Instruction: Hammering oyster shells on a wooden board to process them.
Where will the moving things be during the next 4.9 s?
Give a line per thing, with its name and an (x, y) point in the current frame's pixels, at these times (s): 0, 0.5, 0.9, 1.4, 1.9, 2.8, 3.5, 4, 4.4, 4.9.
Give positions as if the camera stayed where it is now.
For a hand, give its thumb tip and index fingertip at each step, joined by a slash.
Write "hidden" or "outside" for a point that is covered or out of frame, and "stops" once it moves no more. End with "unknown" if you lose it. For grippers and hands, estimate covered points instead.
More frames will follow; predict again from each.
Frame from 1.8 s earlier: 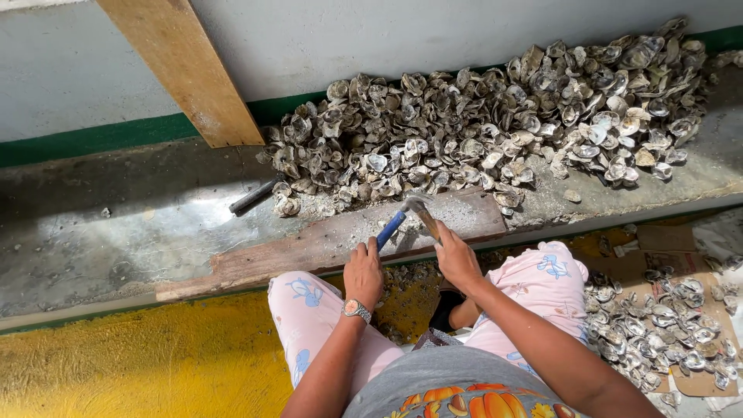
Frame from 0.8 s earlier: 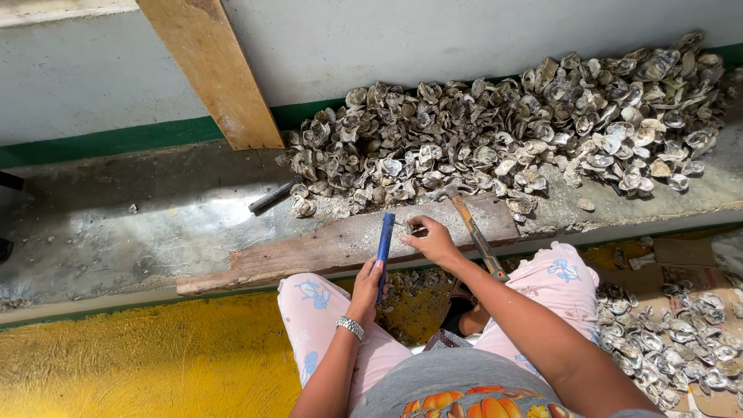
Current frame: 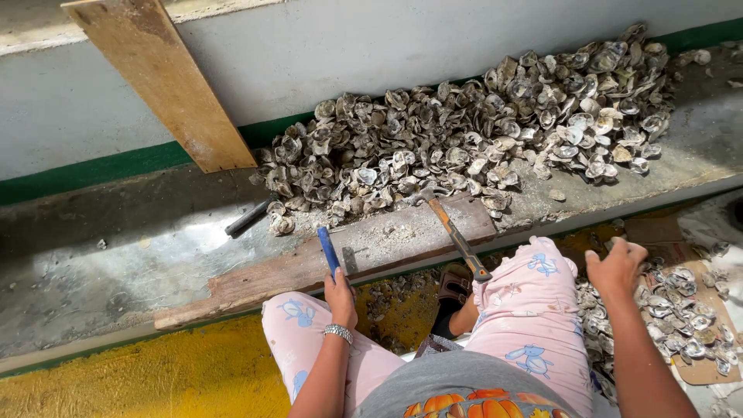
claw hammer with orange and black handle: (455, 235) (452, 225) (511, 157) (525, 180) stops
blue-handled nail punch: (330, 254) (321, 263) (307, 272) (298, 278) (289, 218) (292, 270) (297, 267) (303, 265) (324, 266) (324, 249)
long notched wooden board: (337, 258) (337, 258) (337, 258) (337, 255) (330, 229) (337, 252) (338, 250) (334, 252) (329, 252) (334, 243)
left hand: (339, 269)/(343, 269) (346, 273)/(341, 277) (333, 279)/(323, 272) (321, 274)/(316, 269) (310, 230)/(298, 229) (322, 271)/(309, 278) (324, 269)/(312, 278) (324, 267)/(319, 276) (338, 271)/(337, 281) (341, 267)/(338, 270)
right hand: (590, 251)/(614, 239) (456, 248)/(465, 227) (507, 183)/(522, 165) (479, 219)/(496, 221) (487, 190)/(493, 206) (468, 227)/(491, 209) (453, 251)/(484, 214) (451, 250)/(481, 212) (448, 250)/(479, 212) (446, 211)/(460, 205)

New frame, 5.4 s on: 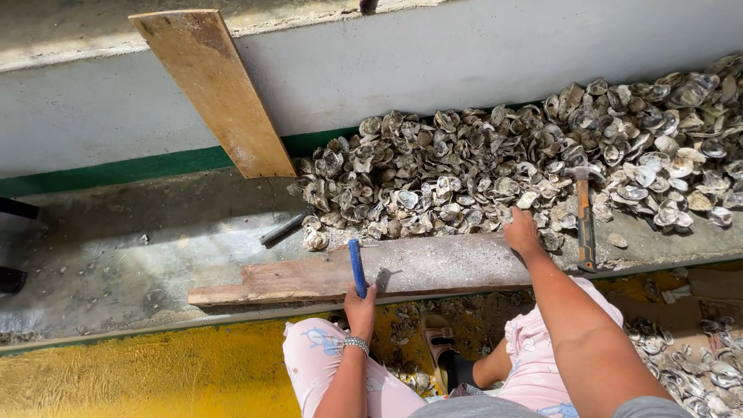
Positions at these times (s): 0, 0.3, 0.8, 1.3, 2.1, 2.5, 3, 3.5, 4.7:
pale oyster shell piece: hidden (505, 218) (501, 217) (684, 348) hidden hidden hidden hidden hidden
right hand: (506, 225)/(513, 207) (502, 224)/(506, 222) (501, 220)/(507, 219) (636, 297)/(641, 290) (427, 204)/(427, 200) (371, 172)/(352, 160) (379, 194)/(362, 169) (385, 133)/(413, 108) (393, 172)/(392, 161)

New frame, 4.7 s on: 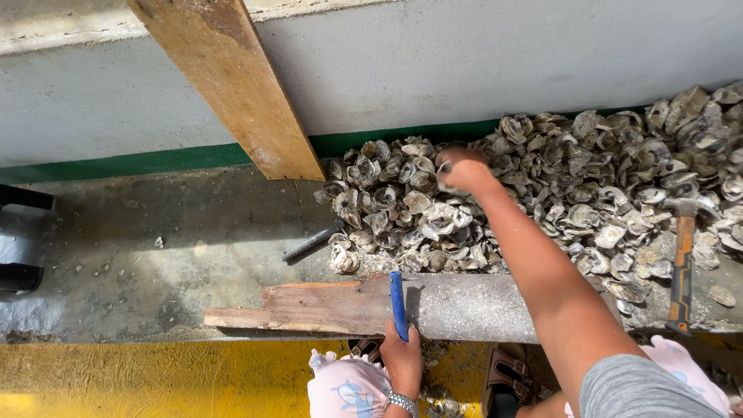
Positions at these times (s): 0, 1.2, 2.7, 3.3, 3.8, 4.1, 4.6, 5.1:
claw hammer with orange and black handle: (683, 262) (683, 262) (683, 262) (683, 262) (683, 262) (683, 262) (682, 247) (679, 258)
blue-handled nail punch: (398, 305) (403, 299) (410, 299) (431, 332) (422, 329) (438, 331) (437, 330) (448, 326)
white cupped oyster shell: hidden hidden (561, 204) (495, 302) (481, 309) stops
left hand: (411, 327)/(406, 333) (415, 321)/(409, 326) (424, 323)/(414, 323) (444, 357)/(436, 358) (435, 354)/(425, 357) (444, 354)/(439, 356) (440, 351)/(437, 360) (449, 349)/(447, 352)
right hand: (441, 181)/(440, 166) (422, 156)/(432, 135) (551, 224)/(555, 218) (514, 323)/(512, 290) (532, 358)/(531, 325) (531, 362)/(531, 322) (665, 280)/(687, 273) (660, 271)/(658, 281)

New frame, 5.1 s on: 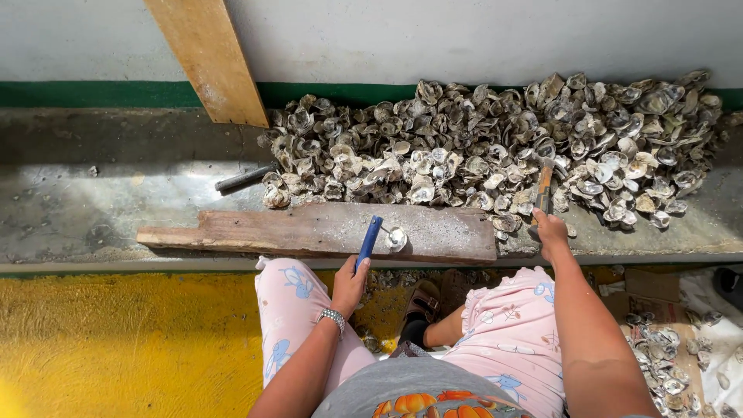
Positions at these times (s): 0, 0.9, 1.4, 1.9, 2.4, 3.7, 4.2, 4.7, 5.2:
claw hammer with orange and black handle: (543, 196) (428, 251) (435, 247) (459, 226) (456, 240) stops
blue-handled nail punch: (368, 243) (385, 236) (385, 238) (380, 243) (385, 255) (359, 243) (347, 243) (348, 243) (354, 242)
white cupped oyster shell: (396, 239) (396, 239) (396, 239) (396, 239) (402, 250) (641, 383) hidden hidden hidden
left hand: (367, 259)/(367, 267) (377, 254)/(367, 257) (377, 257)/(368, 261) (375, 265)/(367, 268) (380, 277)/(374, 276) (357, 261)/(357, 267) (347, 259)/(351, 268) (347, 258)/(348, 264) (352, 256)/(351, 261)
right hand: (533, 210)/(533, 220) (448, 293)/(459, 268) (447, 278)/(455, 265) (453, 239)/(461, 244) (398, 253)/(398, 234) (631, 382)/(631, 386) (586, 262)/(587, 255) (424, 195)/(433, 174) (449, 177)/(448, 173)

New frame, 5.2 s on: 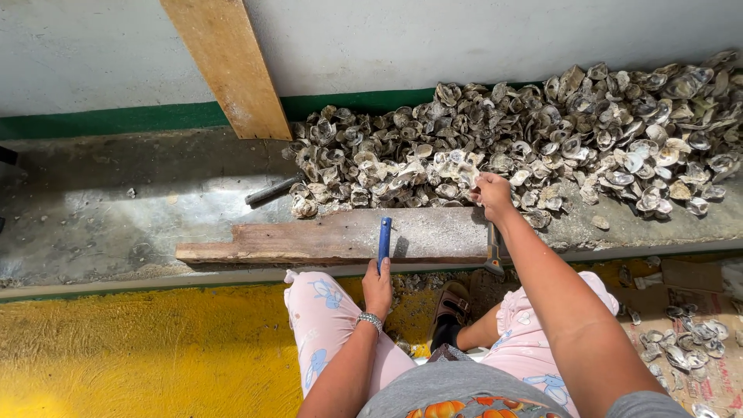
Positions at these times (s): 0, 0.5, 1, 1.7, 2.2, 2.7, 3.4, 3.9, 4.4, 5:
claw hammer with orange and black handle: (492, 235) (492, 235) (492, 235) (492, 235) (492, 235) (505, 221) (524, 218) (458, 246) (450, 236) (450, 239)
blue-handled nail punch: (384, 245) (383, 245) (384, 248) (380, 248) (378, 244) (384, 221) (377, 236) stops
rough gray-white oyster shell: hidden hidden (465, 197) (453, 224) (433, 229) (436, 232) (436, 235) (414, 235) (415, 245) (422, 242)
left hand: (385, 258)/(384, 264) (385, 258)/(385, 268) (385, 260)/(384, 265) (382, 262)/(384, 269) (381, 259)/(376, 261) (381, 240)/(371, 232) (429, 231)/(427, 231) (407, 237)/(404, 240) (408, 232)/(409, 243) (414, 243)/(421, 231)
right hand: (477, 177)/(476, 174) (472, 201)/(466, 187) (461, 205)/(465, 187) (455, 216)/(453, 226) (438, 233)/(440, 218) (494, 227)/(510, 215) (485, 234)/(485, 230) (441, 249)/(448, 259) (440, 247)/(445, 256) (444, 244)/(450, 253)

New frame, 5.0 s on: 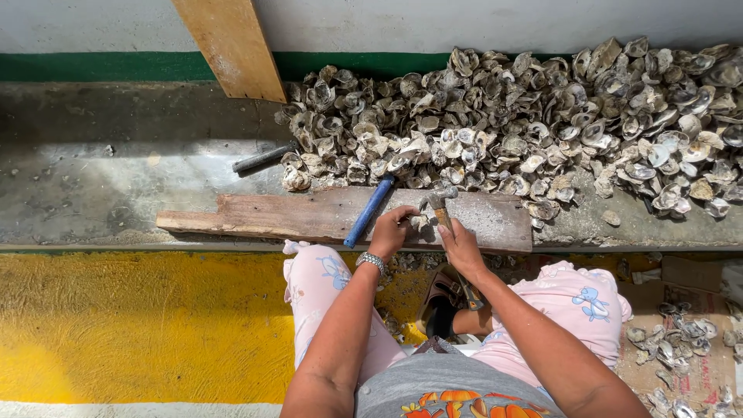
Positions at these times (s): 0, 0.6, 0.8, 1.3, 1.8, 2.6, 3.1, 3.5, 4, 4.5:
claw hammer with orange and black handle: (449, 238) (448, 225) (446, 214) (438, 207) (438, 207) (447, 202) (440, 208) (447, 206) (442, 215) (486, 205)
rough gray-white oyster shell: (416, 222) (419, 219) (415, 219) (416, 216) (415, 215) (416, 214) (413, 218) (414, 215) (413, 221) (410, 203)
left hand: (407, 223)/(416, 210) (410, 213)/(414, 209) (405, 214)/(411, 210) (406, 210)/(411, 204) (405, 210)/(409, 204) (406, 210)/(408, 204) (405, 209)/(409, 204) (406, 212)/(408, 207) (405, 212)/(408, 208) (406, 201)/(405, 189)
right hand: (439, 226)/(445, 236) (442, 233)/(448, 224) (440, 229)/(443, 220) (437, 228)/(439, 225) (437, 224)/(442, 222) (440, 222)/(443, 220) (435, 224)/(439, 216) (437, 227)/(440, 224) (438, 225)/(444, 226) (478, 214)/(487, 200)

